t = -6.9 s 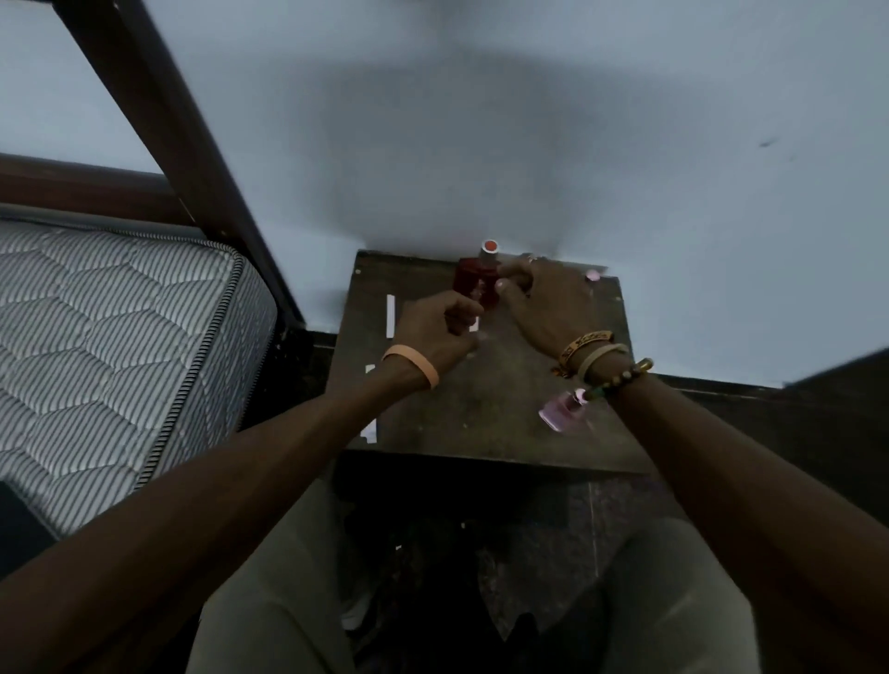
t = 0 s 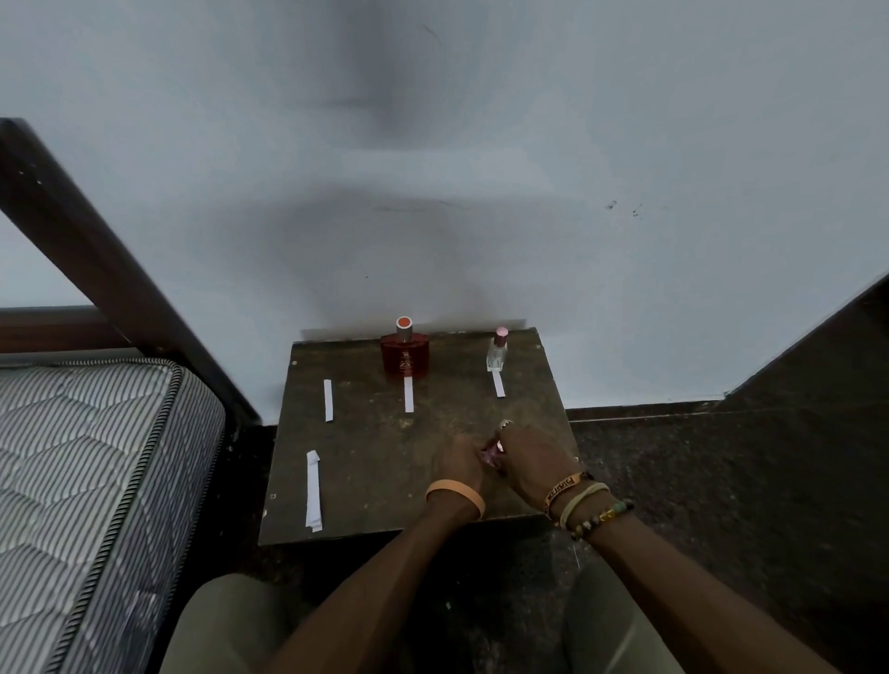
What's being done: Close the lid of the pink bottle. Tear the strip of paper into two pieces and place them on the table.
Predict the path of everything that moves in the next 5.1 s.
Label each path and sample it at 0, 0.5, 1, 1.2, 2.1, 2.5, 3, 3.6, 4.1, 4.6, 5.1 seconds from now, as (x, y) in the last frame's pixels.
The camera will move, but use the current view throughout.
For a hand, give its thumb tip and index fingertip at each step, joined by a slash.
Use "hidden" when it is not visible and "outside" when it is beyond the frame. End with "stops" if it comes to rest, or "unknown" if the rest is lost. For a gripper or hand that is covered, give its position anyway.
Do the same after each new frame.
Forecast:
pink perfume bottle: hidden (493, 453) (488, 458) (446, 430) (322, 362) stops

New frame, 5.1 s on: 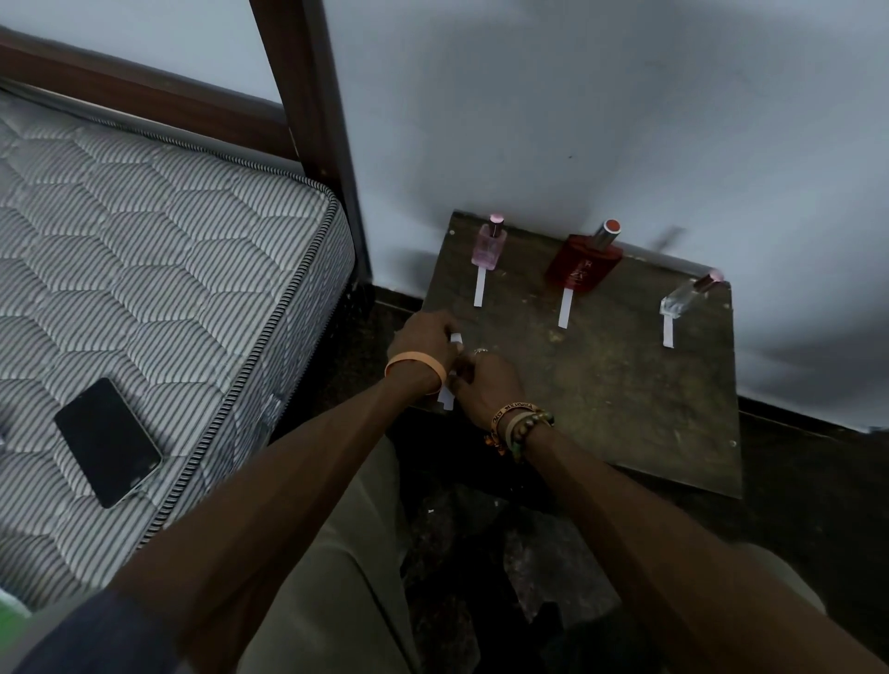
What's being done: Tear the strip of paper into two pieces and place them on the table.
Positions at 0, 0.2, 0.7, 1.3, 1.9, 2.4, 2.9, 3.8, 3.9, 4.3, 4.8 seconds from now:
stack of white paper strips: (450, 372) (450, 378) (483, 363) (611, 367) (792, 406) (881, 459) (839, 470) (719, 445) (714, 442) (704, 440) (703, 439)
left hand: (459, 341)/(458, 334) (458, 342)/(455, 340) (481, 333)/(475, 322) (617, 323)/(613, 311) (819, 361)/(821, 334) outside (875, 423)/(882, 405) (729, 411)/(729, 400) (727, 408)/(725, 397) (710, 405)/(709, 395) (709, 407)/(706, 389)
right hand: (454, 370)/(454, 376) (453, 372)/(451, 375) (483, 348)/(484, 340) (610, 356)/(622, 345) (798, 401)/(820, 385) outside (850, 474)/(869, 457) (727, 453)/(740, 441) (725, 450)/(736, 439) (713, 448)/(723, 437) (712, 442)/(718, 433)

